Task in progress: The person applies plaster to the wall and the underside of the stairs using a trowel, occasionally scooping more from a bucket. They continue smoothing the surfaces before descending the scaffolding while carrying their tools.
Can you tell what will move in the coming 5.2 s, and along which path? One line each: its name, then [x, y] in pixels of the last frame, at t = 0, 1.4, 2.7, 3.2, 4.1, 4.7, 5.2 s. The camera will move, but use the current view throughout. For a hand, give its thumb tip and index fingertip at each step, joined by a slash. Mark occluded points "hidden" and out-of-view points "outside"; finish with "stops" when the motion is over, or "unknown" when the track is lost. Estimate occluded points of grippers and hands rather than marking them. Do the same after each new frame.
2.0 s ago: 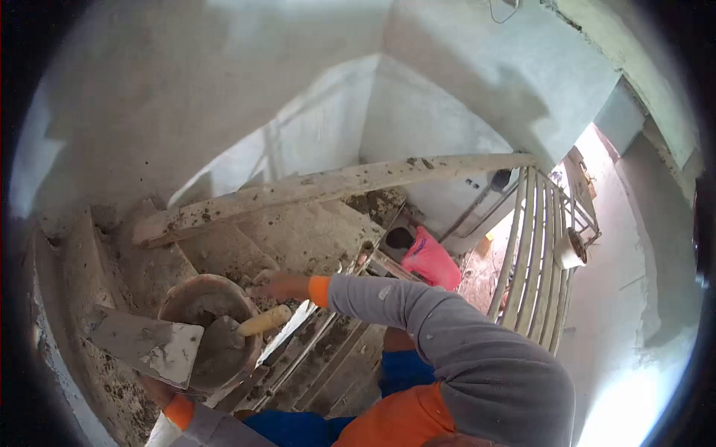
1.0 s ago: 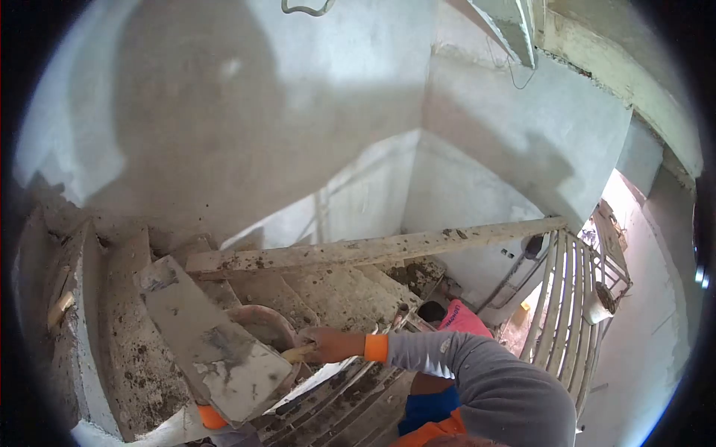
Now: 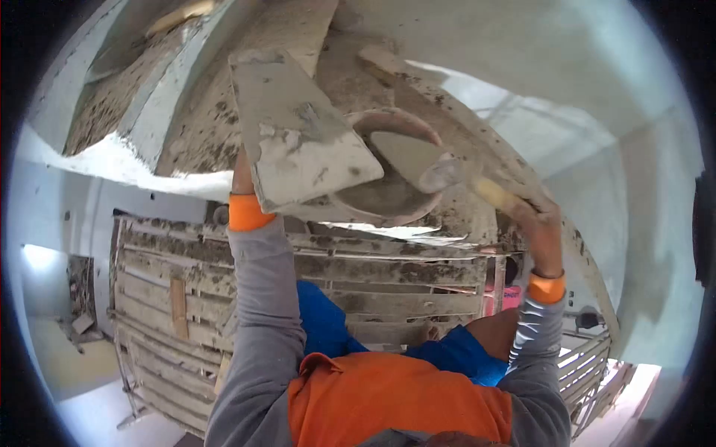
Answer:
pointed trowel with wooden handle: [425, 168] [446, 135] [485, 105] [611, 149] hidden hidden hidden
rectangular plastering float: [296, 132] [406, 163] [435, 174] [286, 131] [267, 136] stops
left hand: [282, 131]/[287, 118] [385, 180]/[404, 159] [441, 166]/[452, 142] [269, 144]/[265, 131] [258, 151]/[259, 144] [262, 146]/[260, 144] [257, 151]/[257, 145]
right hand: [516, 206]/[513, 192] [469, 202]/[482, 181] [488, 166]/[501, 153] [612, 198]/[627, 194] unknown

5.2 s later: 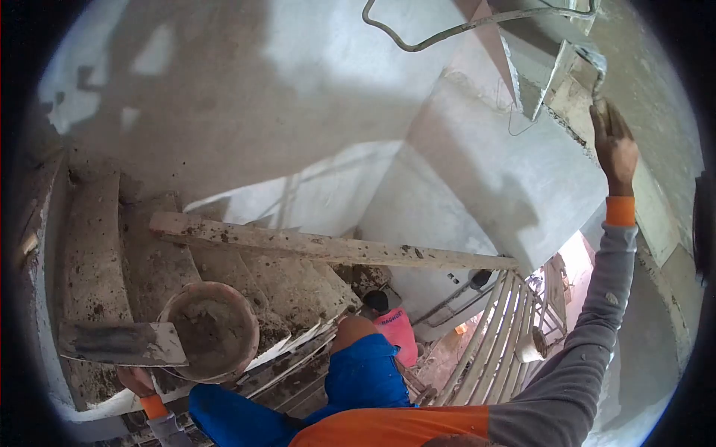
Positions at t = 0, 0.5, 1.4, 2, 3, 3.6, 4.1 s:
pointed trowel with wooden handle: [576, 47] [555, 69] [566, 121] [553, 72] [541, 66] [558, 28] [558, 48]
right hand: [595, 111]/[604, 99] [577, 118]/[582, 113] [577, 151]/[584, 145] [572, 116]/[579, 108] [555, 102]/[563, 99] [576, 83]/[585, 73] [577, 100]/[583, 92]

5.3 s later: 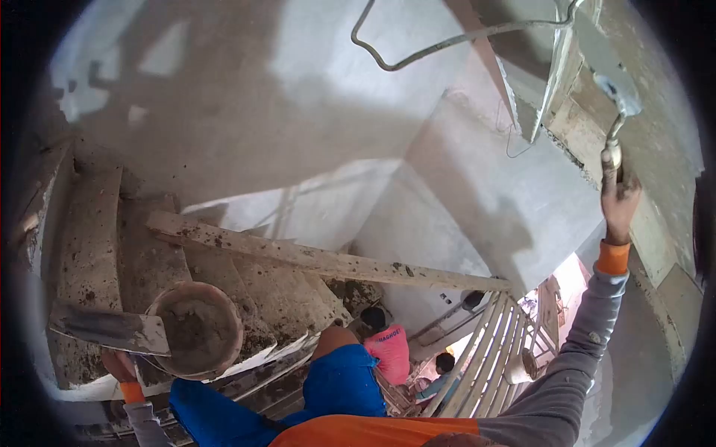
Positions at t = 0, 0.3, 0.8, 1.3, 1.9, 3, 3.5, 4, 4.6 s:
pointed trowel with wooden handle: [614, 80] [543, 42] [515, 51] [538, 69] [569, 55] [543, 114] [536, 98] [541, 114] [559, 86]
right hand: [604, 153]/[609, 139] [553, 110]/[559, 97] [534, 106]/[542, 95] [552, 117]/[559, 112] [581, 123]/[589, 113] [553, 152]/[560, 151] [546, 129]/[553, 128] [553, 149]/[560, 143] [577, 141]/[586, 130]

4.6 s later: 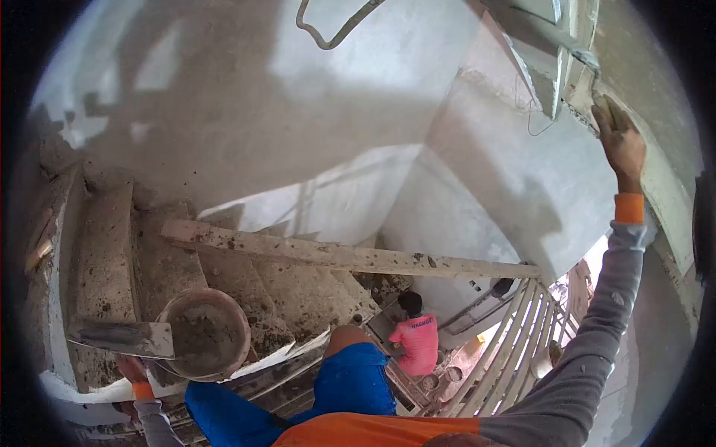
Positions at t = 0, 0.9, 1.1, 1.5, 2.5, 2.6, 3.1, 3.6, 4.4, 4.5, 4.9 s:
pointed trowel with wooden handle: [571, 47] [305, 316] [293, 340] [297, 347] [220, 322] [209, 326] [194, 334] [197, 340] [198, 358] [199, 359] [217, 352]
right hand: [599, 111]/[608, 98] [319, 345]/[322, 332] [304, 361]/[305, 346] [298, 361]/[306, 343] [269, 314]/[263, 302] [250, 311]/[246, 305] [222, 317]/[223, 316] [237, 339]/[238, 325] [243, 354]/[234, 338] [243, 360]/[236, 343] [256, 369]/[255, 350]

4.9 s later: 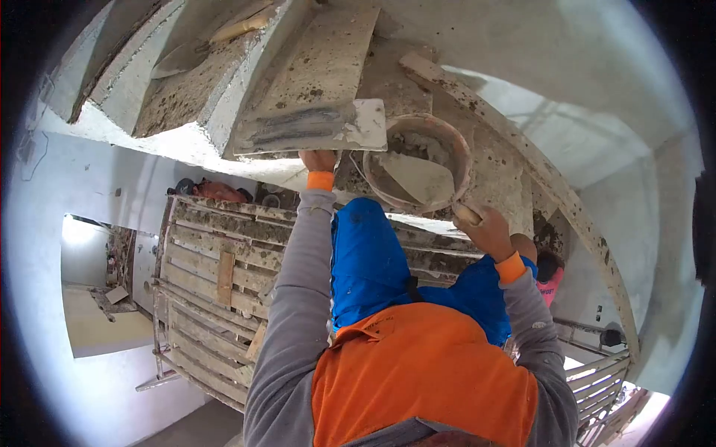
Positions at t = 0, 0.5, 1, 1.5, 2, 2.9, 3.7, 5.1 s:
pointed trowel with wooden handle: [430, 184] [577, 215] hidden hidden hidden hidden hidden hidden
left hand: [328, 134]/[321, 125] [314, 138]/[317, 126] [319, 134]/[320, 127] [323, 135]/[322, 132] stops
right hand: [457, 224]/[467, 207] [566, 242]/[581, 225] unknown

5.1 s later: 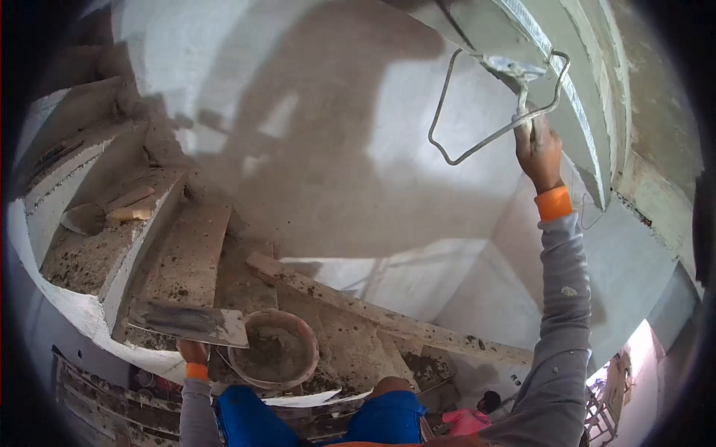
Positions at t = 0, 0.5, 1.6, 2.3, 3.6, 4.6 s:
pointed trowel with wooden handle: [511, 67] [491, 56] [487, 70] [538, 89] [531, 108] [558, 120]
right hand: [515, 117]/[521, 112] [498, 108]/[504, 94] [508, 120]/[513, 111] [545, 136]/[552, 134] [545, 145]/[553, 137] [569, 153]/[577, 146]

